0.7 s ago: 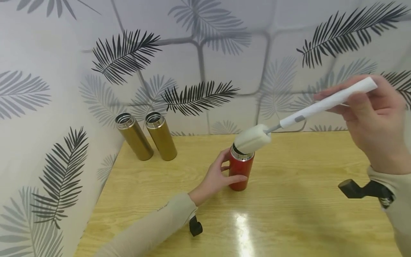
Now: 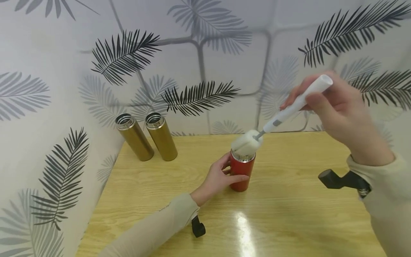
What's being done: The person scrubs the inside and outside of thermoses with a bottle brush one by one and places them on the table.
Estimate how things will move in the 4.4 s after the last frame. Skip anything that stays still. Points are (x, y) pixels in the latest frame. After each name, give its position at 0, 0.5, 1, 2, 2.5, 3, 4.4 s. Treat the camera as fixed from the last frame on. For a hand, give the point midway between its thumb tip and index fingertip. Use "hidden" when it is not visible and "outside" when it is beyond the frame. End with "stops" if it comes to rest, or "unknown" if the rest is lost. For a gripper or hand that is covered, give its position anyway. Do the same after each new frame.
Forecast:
red thermos: (241, 168) (241, 168) (238, 154) (235, 154) (235, 155) (233, 157) (230, 157)
white bottle brush with sponge head: (277, 122) (270, 125) (268, 130) (264, 141) (283, 135) (278, 139) (274, 143)
left hand: (242, 159) (243, 157) (241, 153) (239, 151) (238, 153) (237, 155) (234, 156)
right hand: (292, 98) (282, 104) (278, 113) (281, 127) (306, 117) (297, 124) (297, 127)

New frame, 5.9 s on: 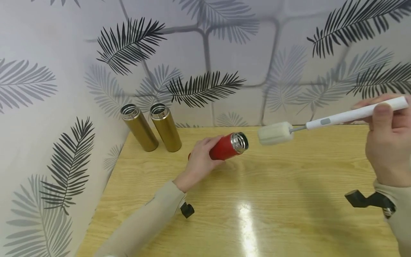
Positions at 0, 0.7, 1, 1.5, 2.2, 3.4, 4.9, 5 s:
red thermos: (220, 149) (222, 149) (225, 149) (224, 146) (222, 142) (225, 145) (229, 147) (229, 146)
white bottle brush with sponge head: (326, 121) (304, 117) (298, 117) (302, 120) (304, 127) (303, 119) (290, 118) (289, 121)
left hand: (224, 147) (226, 147) (229, 147) (228, 145) (226, 140) (229, 143) (225, 133) (225, 132)
right hand: (354, 105) (338, 106) (330, 106) (326, 110) (328, 114) (331, 108) (317, 126) (314, 129)

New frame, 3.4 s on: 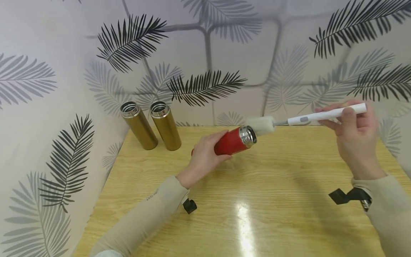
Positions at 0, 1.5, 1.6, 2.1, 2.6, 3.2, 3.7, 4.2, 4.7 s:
red thermos: (225, 145) (230, 146) (229, 146) (231, 144) (227, 134) (226, 133) (233, 146) (235, 148) (231, 139)
white bottle brush with sponge head: (304, 119) (292, 119) (290, 121) (287, 126) (275, 149) (275, 156) (287, 136) (288, 136) (280, 157)
left hand: (229, 143) (226, 133) (226, 132) (227, 130) (222, 123) (221, 123) (229, 133) (232, 136) (226, 129)
right hand: (333, 109) (319, 127) (315, 130) (297, 135) (287, 153) (288, 157) (296, 143) (295, 144) (289, 160)

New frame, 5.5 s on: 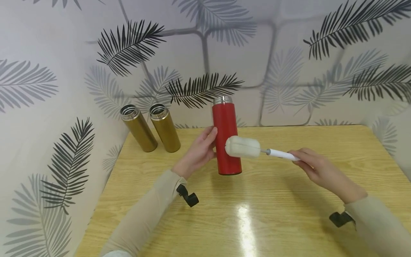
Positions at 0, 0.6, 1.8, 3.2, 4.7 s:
red thermos: (227, 136) (231, 145) (221, 129) (231, 141) (230, 141)
white bottle brush with sponge head: (275, 153) (284, 134) (272, 163) (278, 139) (283, 130)
left hand: (220, 128) (227, 137) (216, 125) (226, 134) (227, 138)
right hand: (286, 157) (292, 143) (281, 162) (285, 146) (292, 137)

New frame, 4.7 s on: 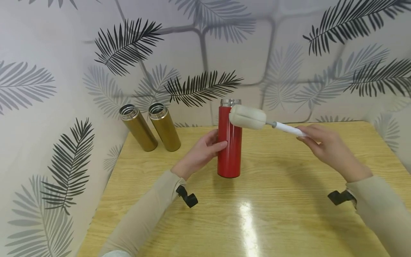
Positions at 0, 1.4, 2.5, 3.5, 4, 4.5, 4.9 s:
red thermos: (230, 139) (225, 137) (222, 126) (218, 121) stops
white bottle brush with sponge head: (283, 128) (279, 134) (273, 153) (266, 150) (263, 151) stops
left hand: (227, 136) (226, 136) (220, 124) stops
right hand: (292, 135) (287, 141) (281, 158) (278, 154) stops

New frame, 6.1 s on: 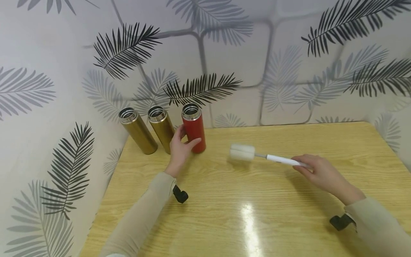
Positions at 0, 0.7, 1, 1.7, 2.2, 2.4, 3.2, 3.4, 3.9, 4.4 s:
white bottle brush with sponge head: (274, 158) (275, 157) (276, 159) (286, 165) (294, 169) (298, 168) (323, 169) (330, 165) (353, 157) (371, 157)
left hand: (196, 130) (193, 130) (191, 132) (195, 155) (201, 162) stops
right hand: (287, 162) (288, 161) (289, 163) (299, 169) (305, 172) (310, 172) (334, 177) (341, 174) (362, 166) (377, 168)

